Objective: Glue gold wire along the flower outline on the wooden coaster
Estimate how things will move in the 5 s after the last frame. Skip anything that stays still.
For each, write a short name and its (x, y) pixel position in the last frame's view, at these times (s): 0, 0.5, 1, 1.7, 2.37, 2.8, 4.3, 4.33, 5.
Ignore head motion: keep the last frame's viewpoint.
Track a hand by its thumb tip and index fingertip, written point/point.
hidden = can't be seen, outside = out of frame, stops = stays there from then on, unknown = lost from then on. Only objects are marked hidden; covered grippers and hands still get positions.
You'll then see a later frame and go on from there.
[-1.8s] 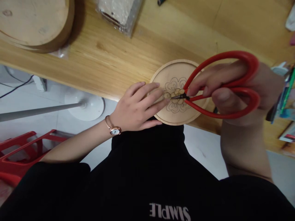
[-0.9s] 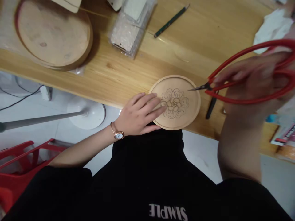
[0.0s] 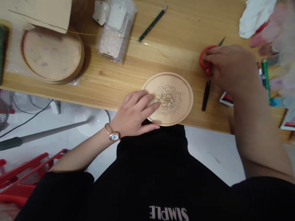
wooden coaster with flower outline: (167, 99) (167, 99) (167, 99) (169, 101) (163, 95) (165, 97) (166, 98) (166, 97) (171, 77)
left hand: (160, 129)/(160, 105) (159, 124)/(160, 102) (160, 126)/(160, 105) (157, 117)/(156, 99) (158, 105)/(150, 84) (166, 114)/(164, 87) (162, 131)/(164, 87) (163, 130)/(164, 87) (173, 111)/(169, 61)
right hand: (211, 66)/(199, 65) (211, 67)/(201, 63) (176, 94)/(171, 86) (199, 66)/(200, 47) (188, 88)/(176, 79) (187, 85)/(184, 86) (190, 79)/(185, 77) (191, 78)/(186, 76) (189, 71)/(177, 70)

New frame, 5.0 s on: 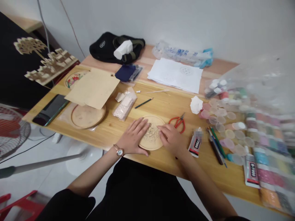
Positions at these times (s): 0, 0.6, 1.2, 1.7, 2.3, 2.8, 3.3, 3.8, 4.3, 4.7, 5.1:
left hand: (150, 157)/(150, 125) (154, 148)/(149, 126) (154, 146)/(149, 127) (153, 144)/(149, 127) (153, 142)/(148, 126) (155, 145)/(151, 126) (154, 143)/(151, 126) (152, 142)/(153, 126) (155, 151)/(153, 126) (155, 149)/(153, 126) (155, 148)/(153, 126)
right hand: (160, 132)/(155, 128) (153, 130)/(151, 126) stops

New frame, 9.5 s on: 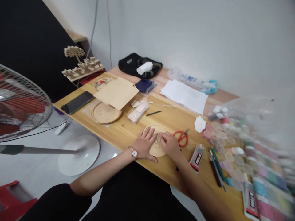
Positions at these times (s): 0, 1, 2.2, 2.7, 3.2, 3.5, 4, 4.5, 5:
left hand: (159, 163)/(157, 134) (158, 160)/(156, 134) (155, 159)/(158, 133) (156, 154)/(159, 130) (158, 148)/(163, 126) (161, 143)/(163, 126) (160, 136)/(163, 126) (159, 133)/(161, 127) (159, 130)/(162, 126)
right hand: (157, 137)/(157, 134) (157, 136)/(158, 134) (161, 137)/(156, 134) (161, 133)/(158, 132) (159, 127)/(162, 125) stops

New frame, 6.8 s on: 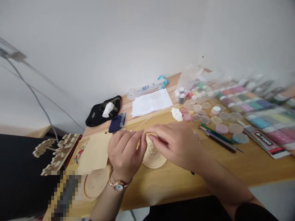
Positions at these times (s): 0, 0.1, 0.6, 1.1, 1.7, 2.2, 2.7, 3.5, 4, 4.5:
long gold wire: (146, 133) (145, 135) (147, 140) (155, 162) (155, 149) (153, 131) (164, 149) (183, 181) (171, 210) (178, 210)
left hand: (142, 135)/(144, 133) (142, 137)/(145, 136) (144, 144)/(147, 142) (151, 163)/(154, 163) (151, 151)/(152, 157) (126, 134)/(125, 131) (140, 146)/(142, 141) (188, 192)/(188, 192) (162, 202)/(168, 209) (167, 205)/(173, 212)
right hand: (150, 135)/(147, 136) (152, 137)/(149, 140) (154, 142)/(156, 149) (161, 159)/(159, 164) (159, 146)/(163, 151) (160, 117)/(155, 114) (173, 146)/(179, 149) (175, 164)/(175, 158) (176, 209)/(175, 210) (181, 207)/(179, 207)

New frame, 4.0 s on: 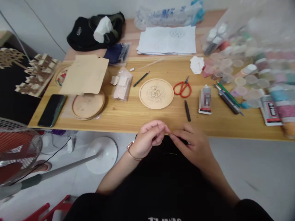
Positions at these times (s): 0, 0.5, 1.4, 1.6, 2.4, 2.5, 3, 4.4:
long gold wire: (170, 133) (178, 133) (179, 133) (179, 129) (174, 133) (174, 133) (178, 133) (179, 134)
left hand: (166, 124)/(167, 132) (172, 126)/(175, 132) (180, 132)/(179, 138) (178, 130)/(176, 137) (174, 127)/(169, 131) (173, 126)/(169, 132) (168, 133)/(166, 122) (177, 139)/(182, 129)
right hand: (172, 134)/(170, 136) (180, 133)/(175, 135) (180, 129)/(177, 134) (181, 131)/(178, 136) (176, 138)/(172, 131) (179, 134)/(174, 126) (183, 133)/(178, 132) (183, 128)/(181, 129)

